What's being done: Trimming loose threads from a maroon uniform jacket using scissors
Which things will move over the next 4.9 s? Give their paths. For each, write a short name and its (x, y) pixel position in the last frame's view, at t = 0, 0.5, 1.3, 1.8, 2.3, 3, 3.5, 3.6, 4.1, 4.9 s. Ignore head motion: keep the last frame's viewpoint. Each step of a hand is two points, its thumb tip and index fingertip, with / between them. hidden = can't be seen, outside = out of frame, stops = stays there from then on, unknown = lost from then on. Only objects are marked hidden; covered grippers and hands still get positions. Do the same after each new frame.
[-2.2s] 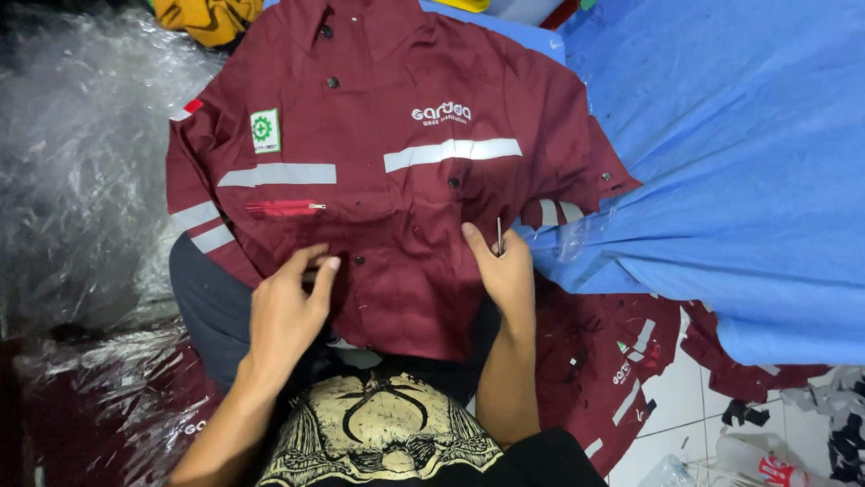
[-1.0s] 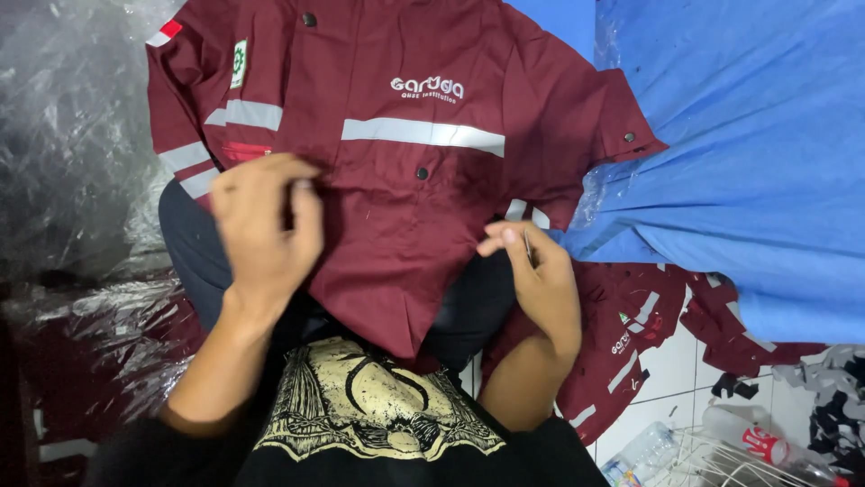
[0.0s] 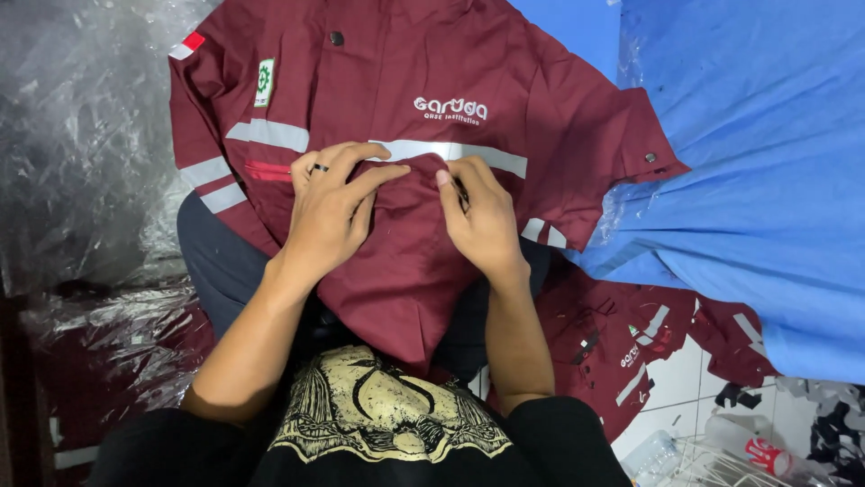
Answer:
maroon uniform jacket: (395, 169) (395, 172) (416, 163) (413, 152) (414, 155) (426, 165) (424, 181) (425, 178) (412, 159) (437, 157)
black-handled scissors: (462, 198) (468, 199) (498, 164) (516, 145) (518, 148) (519, 152) (518, 151) (518, 147) (524, 139) (580, 149)
left hand: (370, 184)/(402, 176) (371, 196)/(382, 224) (419, 157)/(425, 136) (427, 228)/(428, 199) (389, 198)/(419, 197) (454, 188)/(451, 117) (441, 180)/(465, 137) (441, 179)/(462, 143) (474, 200)/(451, 112) (451, 201)/(460, 111)
right hand: (445, 173)/(438, 176) (428, 197)/(451, 172) (493, 165)/(494, 170) (487, 145)/(501, 157) (485, 146)/(498, 157) (482, 144)/(495, 159) (483, 138)/(499, 152) (485, 135)/(501, 153) (486, 137)/(509, 161) (570, 110)/(538, 133)

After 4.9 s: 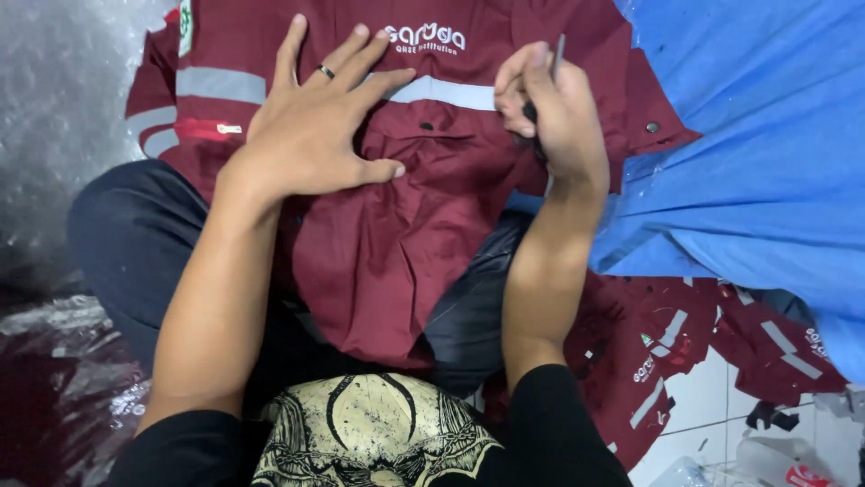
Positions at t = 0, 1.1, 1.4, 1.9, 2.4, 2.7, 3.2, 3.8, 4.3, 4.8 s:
maroon uniform jacket: (381, 119) (360, 81) (362, 73) (348, 77) (340, 79) stops
black-handled scissors: (549, 89) (451, 14) stops
left hand: (401, 173)/(408, 63) (378, 152)/(359, 20) (373, 97)/(323, 107) (396, 112)/(385, 173) (383, 111)/(384, 154) (383, 113)/(383, 158) (382, 110)/(378, 152) (355, 104)/(384, 167) (366, 126)/(370, 170) (369, 118)/(357, 173)
right hand: (535, 43)/(502, 84) (397, 105)/(428, 110) (402, 75)/(435, 107) (401, 95)/(403, 132) (386, 105)/(407, 114) (397, 101)/(402, 123) (405, 104)/(412, 138) (385, 102)/(400, 154) (386, 108)/(398, 144) (420, 111)/(423, 134)

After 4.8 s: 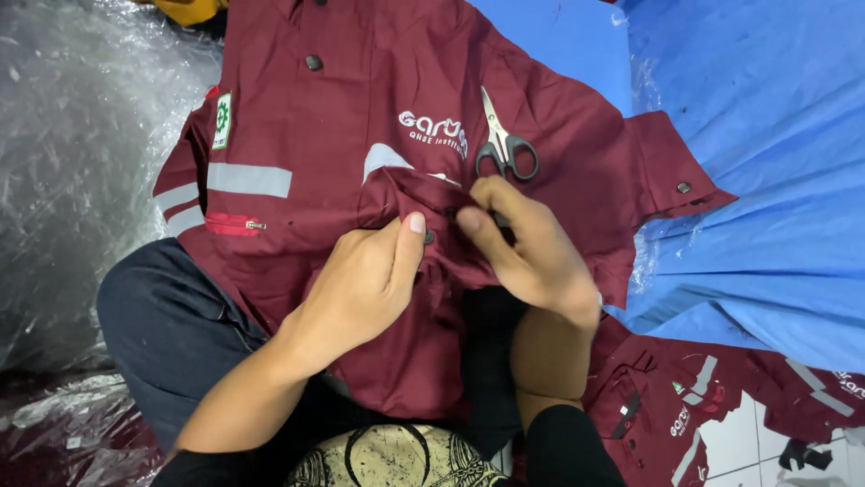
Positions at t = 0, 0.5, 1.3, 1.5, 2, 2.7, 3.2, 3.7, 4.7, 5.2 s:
maroon uniform jacket: (384, 187) (392, 186) (391, 185) (398, 186) (402, 183) (398, 189) (399, 197) (395, 199) (397, 198) (404, 198)
left hand: (416, 220)/(402, 271) (414, 223)/(355, 197) (362, 226)/(352, 173) (402, 219)/(403, 213) (423, 214)/(412, 158) (397, 240)/(385, 163) (379, 239)/(398, 173) (383, 240)/(398, 172) (383, 240)/(395, 172) (471, 230)/(462, 215)
right hand: (466, 209)/(468, 228) (527, 165)/(530, 164) (454, 197)/(487, 121) (468, 222)/(528, 115) (517, 227)/(505, 228) (498, 237)/(500, 201) (481, 232)/(455, 214) (478, 227)/(456, 224) (517, 191)/(512, 204) (498, 224)/(504, 215)

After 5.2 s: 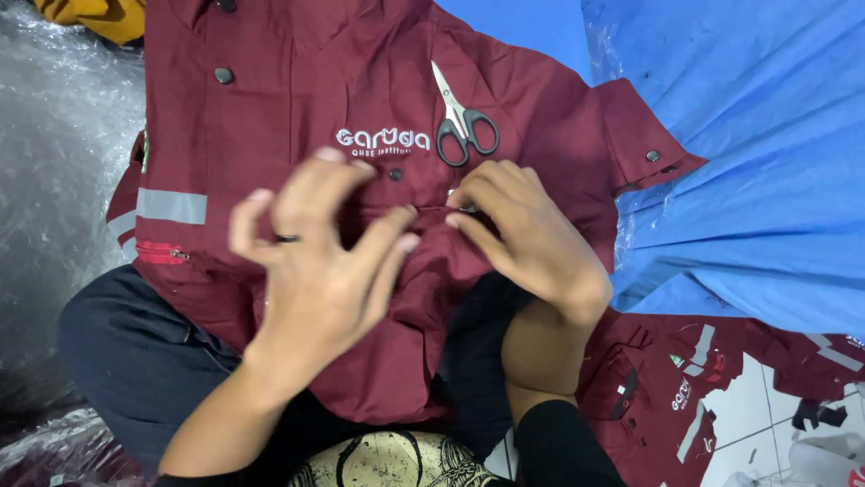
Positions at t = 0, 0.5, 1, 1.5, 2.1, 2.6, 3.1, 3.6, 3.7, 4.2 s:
left hand: (415, 232)/(404, 217) (443, 235)/(408, 206) (429, 231)/(414, 212) (420, 222)/(413, 203) (430, 230)/(413, 230) (422, 229)/(414, 226) (423, 225)/(424, 217) (426, 230)/(421, 224) stops
right hand: (448, 221)/(455, 211) (441, 215)/(449, 222) (447, 215)/(457, 214) (448, 204)/(446, 215) (435, 219)/(445, 217) (436, 226)/(415, 211) (435, 224)/(428, 224) (432, 224)/(430, 217) (434, 224)/(430, 217) (464, 159)/(458, 160)

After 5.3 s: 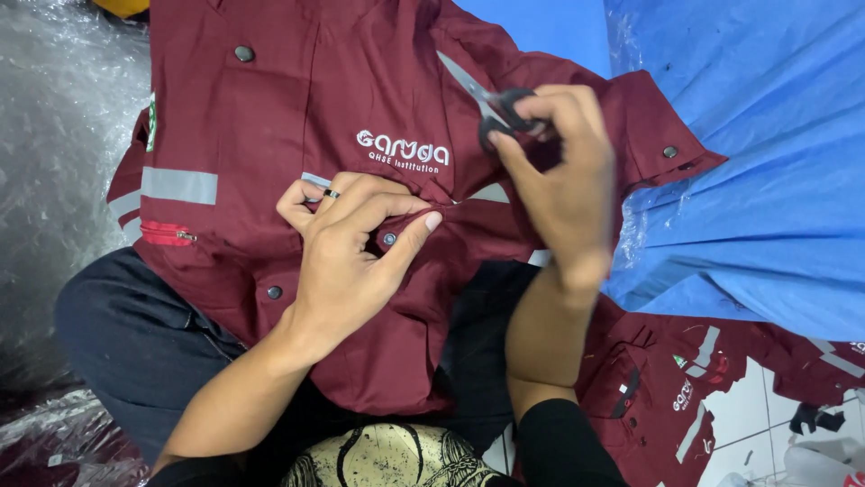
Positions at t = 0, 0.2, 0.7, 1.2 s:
black-handled scissors: (493, 104) (525, 140) (516, 195) (520, 219)
right hand: (491, 138)/(513, 120) (545, 190)/(556, 154) (554, 210)/(550, 181) (539, 239)/(562, 207)

